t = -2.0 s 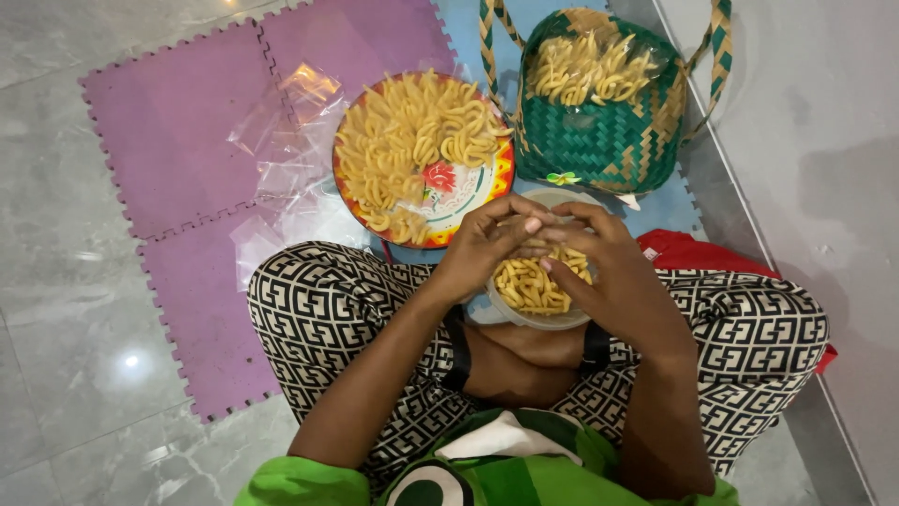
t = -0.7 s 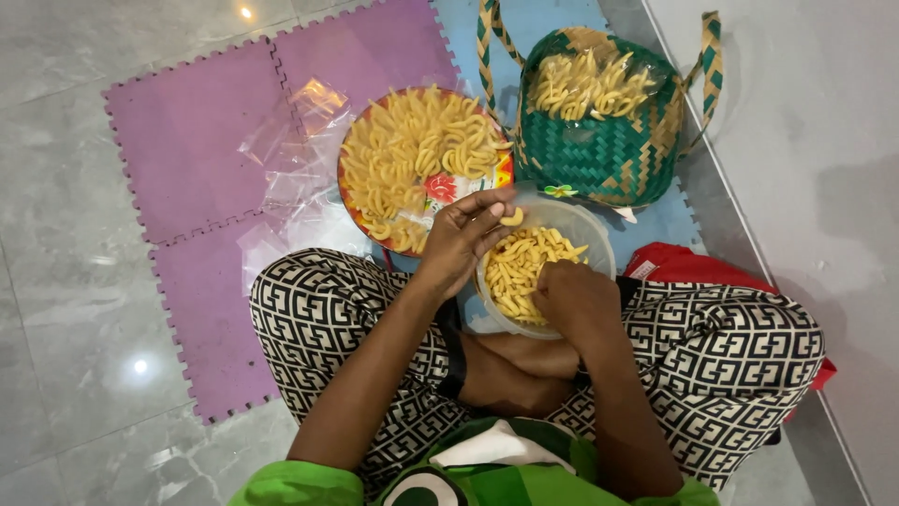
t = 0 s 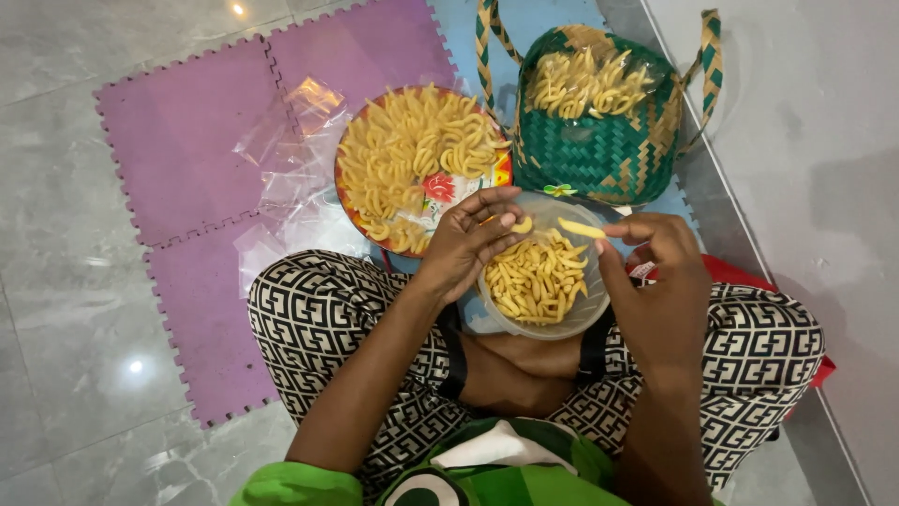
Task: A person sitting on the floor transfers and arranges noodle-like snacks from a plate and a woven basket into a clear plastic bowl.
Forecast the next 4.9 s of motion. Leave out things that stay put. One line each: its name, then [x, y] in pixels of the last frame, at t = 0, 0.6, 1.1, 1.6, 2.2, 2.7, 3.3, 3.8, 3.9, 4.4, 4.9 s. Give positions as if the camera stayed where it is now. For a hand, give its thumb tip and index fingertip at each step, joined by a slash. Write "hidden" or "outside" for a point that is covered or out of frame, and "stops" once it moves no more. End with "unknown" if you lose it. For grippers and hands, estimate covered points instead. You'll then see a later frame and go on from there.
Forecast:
small clear plastic bag with snacks: [521, 222] [533, 235] [536, 238] [512, 216] [513, 216] [529, 226] [541, 227] [538, 218] [535, 214] [535, 226] [537, 235]
yellow snack stick: [580, 228] [549, 227] [538, 236] hidden hidden hidden hidden hidden hidden hidden hidden
short yellow snack piece: hidden hidden hidden hidden hidden [585, 223] [552, 219] [543, 211] [540, 206] hidden hidden
left hand: [510, 219]/[514, 192] [524, 224]/[537, 196] [528, 229]/[544, 201] [498, 207]/[504, 182] [501, 209]/[505, 180] [514, 220]/[519, 189] [523, 230]/[528, 199] [515, 225]/[520, 194] [515, 224]/[521, 194] [524, 236]/[528, 198] [530, 239]/[536, 201]
right hand: [598, 245]/[608, 231] [560, 243]/[570, 234] [559, 237]/[548, 226] [563, 251]/[558, 241] [536, 265]/[547, 257] [573, 235]/[590, 226] [561, 236]/[573, 228] [568, 241]/[554, 221] [562, 245]/[551, 215] [553, 247]/[542, 211] [565, 249]/[538, 219]

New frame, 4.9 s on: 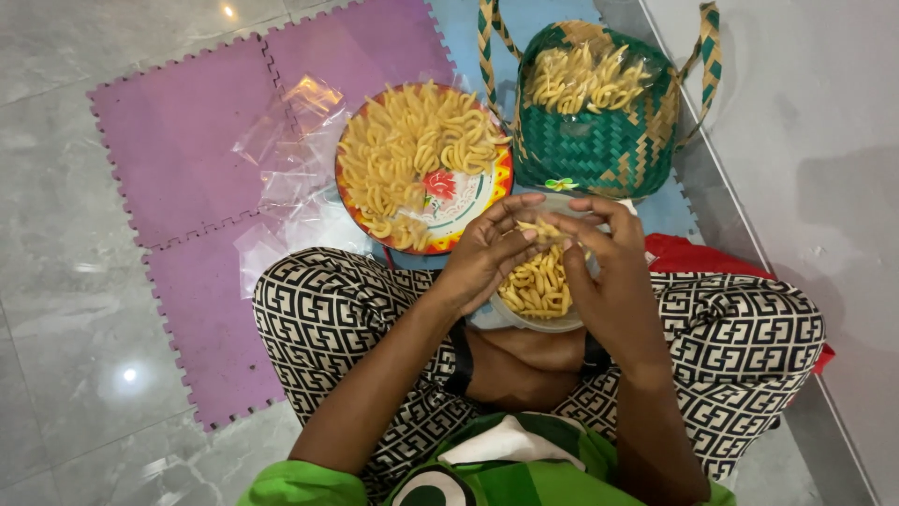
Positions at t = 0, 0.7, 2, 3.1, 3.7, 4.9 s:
small clear plastic bag with snacks: [541, 229] [541, 224] [543, 219] [523, 212] [520, 216] [502, 205]
left hand: [534, 234]/[539, 196] [537, 234]/[540, 201] [534, 229]/[537, 197] [519, 217]/[528, 192] [503, 200]/[523, 194] [477, 185]/[500, 184]
right hand: [570, 242]/[542, 213] [584, 246]/[549, 209] [598, 244]/[558, 211] [588, 254]/[572, 241] [565, 269]/[563, 264] [560, 297]/[554, 293]

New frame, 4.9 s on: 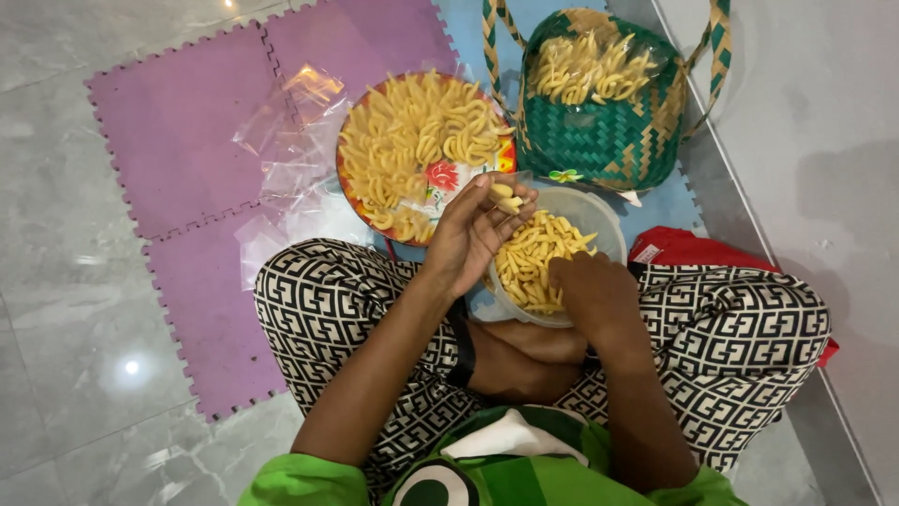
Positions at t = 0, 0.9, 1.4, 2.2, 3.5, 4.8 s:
small clear plastic bag with snacks: [506, 198] [522, 211] [534, 217] [530, 218] [535, 219] hidden
long yellow snack stick: hidden [572, 212] [551, 208] [535, 202] [529, 205] hidden
left hand: [480, 178]/[504, 178] [500, 191]/[523, 193] [513, 201]/[533, 200] [514, 208]/[535, 190] [528, 217]/[536, 189] [460, 213]/[461, 199]
right hand: [563, 292]/[557, 288] [590, 219]/[595, 213] [566, 213]/[569, 215] [560, 214]/[552, 206] [564, 221]/[558, 207] [599, 216]/[593, 187]

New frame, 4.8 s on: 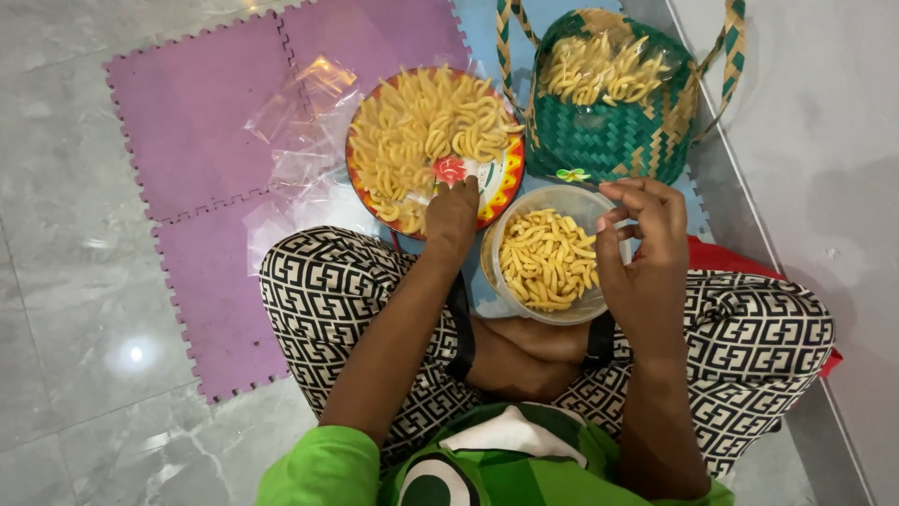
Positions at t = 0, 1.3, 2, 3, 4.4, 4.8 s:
small clear plastic bag: hidden hidden hidden [315, 220] [493, 188] [498, 191]
left hand: [466, 208]/[468, 193] [467, 250]/[463, 210] [319, 134]/[319, 120] [323, 220]/[325, 214] [503, 173]/[491, 147] [515, 196]/[501, 192]
right hand: [606, 214]/[601, 183] [628, 210]/[622, 185] [569, 234]/[560, 218] [562, 238]/[555, 221] [549, 274]/[544, 267] [581, 236]/[577, 220]

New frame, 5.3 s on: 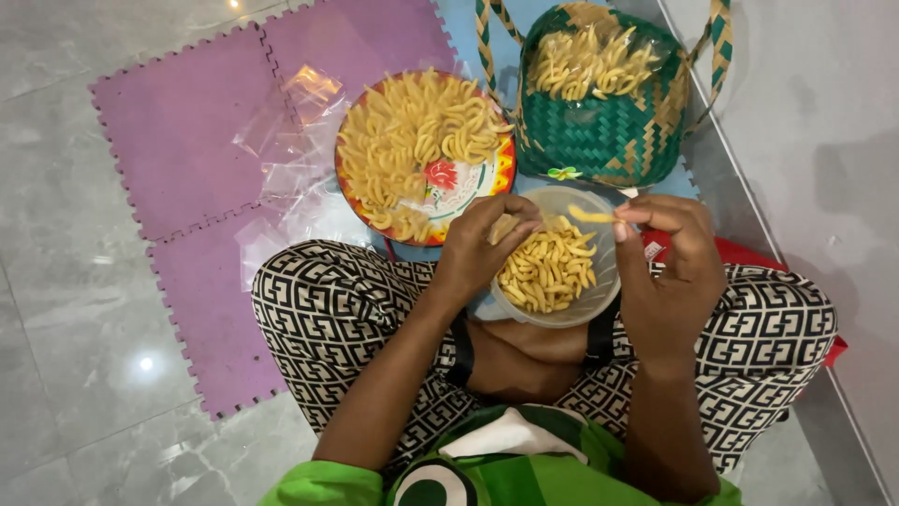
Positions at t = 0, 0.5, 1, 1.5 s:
small clear plastic bag: [517, 225] [538, 237] [545, 240] [553, 239]
curved yellow snack stick: [591, 216] [579, 231] [576, 235] [567, 235]
left hand: [537, 224]/[536, 211] [544, 240]/[548, 230] [546, 244]/[551, 236] [548, 245]/[559, 229]
right hand: [618, 213]/[622, 213] [607, 220]/[606, 221] [600, 221]/[600, 218] [586, 227]/[585, 223]

